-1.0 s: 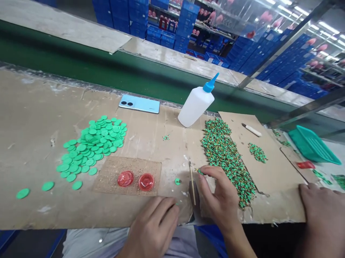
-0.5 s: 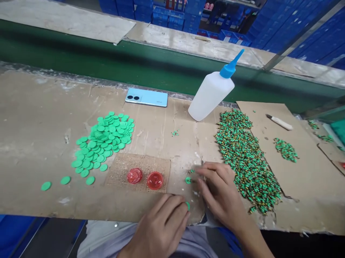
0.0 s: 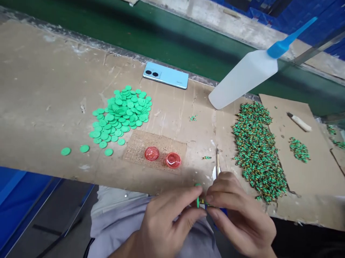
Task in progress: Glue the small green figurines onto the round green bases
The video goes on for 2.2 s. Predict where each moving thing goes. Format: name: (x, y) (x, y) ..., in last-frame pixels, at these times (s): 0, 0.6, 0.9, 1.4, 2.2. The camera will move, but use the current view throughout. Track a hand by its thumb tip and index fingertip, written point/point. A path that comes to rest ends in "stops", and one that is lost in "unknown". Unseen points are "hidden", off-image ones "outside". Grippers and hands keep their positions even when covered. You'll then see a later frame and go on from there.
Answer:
round green base with figurine attached: (199, 202) (190, 211) (191, 212) (190, 212) (234, 156)
left hand: (204, 210)/(201, 193) (198, 217)/(194, 205) (198, 218)/(196, 207) (198, 217)/(195, 206) (196, 190)/(200, 186)
right hand: (213, 205)/(207, 204) (203, 214)/(197, 215) (203, 215)/(198, 216) (204, 215)/(199, 217) (239, 158)/(239, 152)

